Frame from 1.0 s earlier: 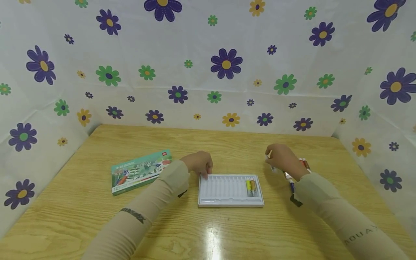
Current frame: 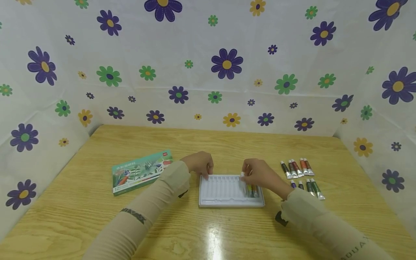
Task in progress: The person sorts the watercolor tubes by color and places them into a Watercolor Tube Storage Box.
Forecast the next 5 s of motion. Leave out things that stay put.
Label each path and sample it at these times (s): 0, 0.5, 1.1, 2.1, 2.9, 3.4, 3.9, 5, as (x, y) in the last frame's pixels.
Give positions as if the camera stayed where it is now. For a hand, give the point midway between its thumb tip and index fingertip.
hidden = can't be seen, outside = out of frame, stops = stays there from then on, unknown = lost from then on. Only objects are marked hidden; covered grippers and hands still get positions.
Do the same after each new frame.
white paint tube: (244, 183) (244, 187) (244, 188) (245, 188) (246, 191) stops
right hand: (234, 174) (234, 178) (233, 178) (234, 177) (233, 187) stops

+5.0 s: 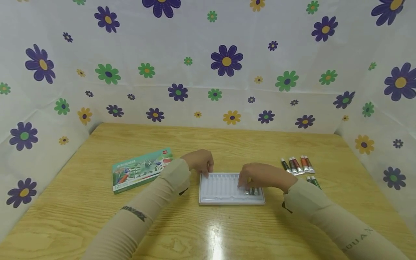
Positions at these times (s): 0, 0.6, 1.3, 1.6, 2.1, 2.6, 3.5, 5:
black paint tube: (286, 166) (286, 166) (286, 166) (286, 166) (285, 167) (284, 166) (275, 160) (241, 181)
right hand: (235, 184) (260, 159) (271, 158) (270, 160) (272, 161) (273, 161) (263, 157) (231, 176)

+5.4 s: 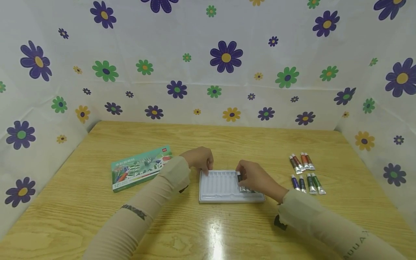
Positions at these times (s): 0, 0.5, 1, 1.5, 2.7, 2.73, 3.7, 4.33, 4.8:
right hand: (230, 176) (232, 174) (232, 177) (232, 177) (231, 178) (231, 179) (231, 181) (249, 159) (278, 150)

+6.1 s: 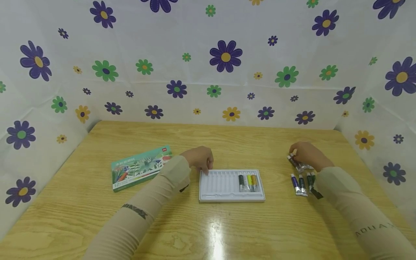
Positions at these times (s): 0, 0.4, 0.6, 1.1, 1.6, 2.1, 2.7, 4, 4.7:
crimson paint tube: (297, 160) (297, 159) (297, 159) (298, 159) (298, 159) (298, 159) (298, 158) (297, 152) (283, 150)
right hand: (281, 154) (278, 156) (279, 156) (279, 156) (279, 156) (279, 157) (279, 155) (280, 149) (266, 144)

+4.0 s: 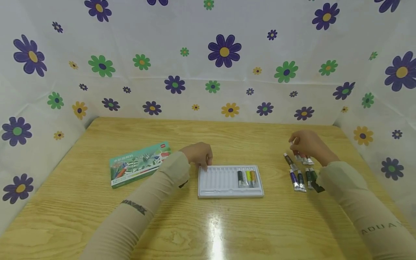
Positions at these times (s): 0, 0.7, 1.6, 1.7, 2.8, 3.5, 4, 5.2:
crimson paint tube: (296, 148) (281, 146) (247, 160) (243, 161) (235, 177) stops
right hand: (279, 145) (265, 141) (236, 154) (233, 156) (225, 168) (225, 169) (224, 169) (227, 174)

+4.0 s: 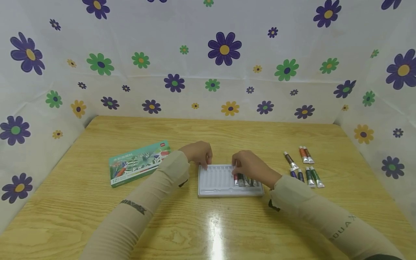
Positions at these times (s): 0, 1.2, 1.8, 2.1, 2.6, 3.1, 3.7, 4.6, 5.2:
orange-red paint tube: (304, 155) (304, 155) (304, 155) (304, 155) (304, 155) (304, 155) (301, 153) (292, 141) (259, 143)
right hand: (224, 168) (227, 173) (227, 169) (243, 152) (286, 142) (290, 150) (286, 148) (277, 137) (247, 139)

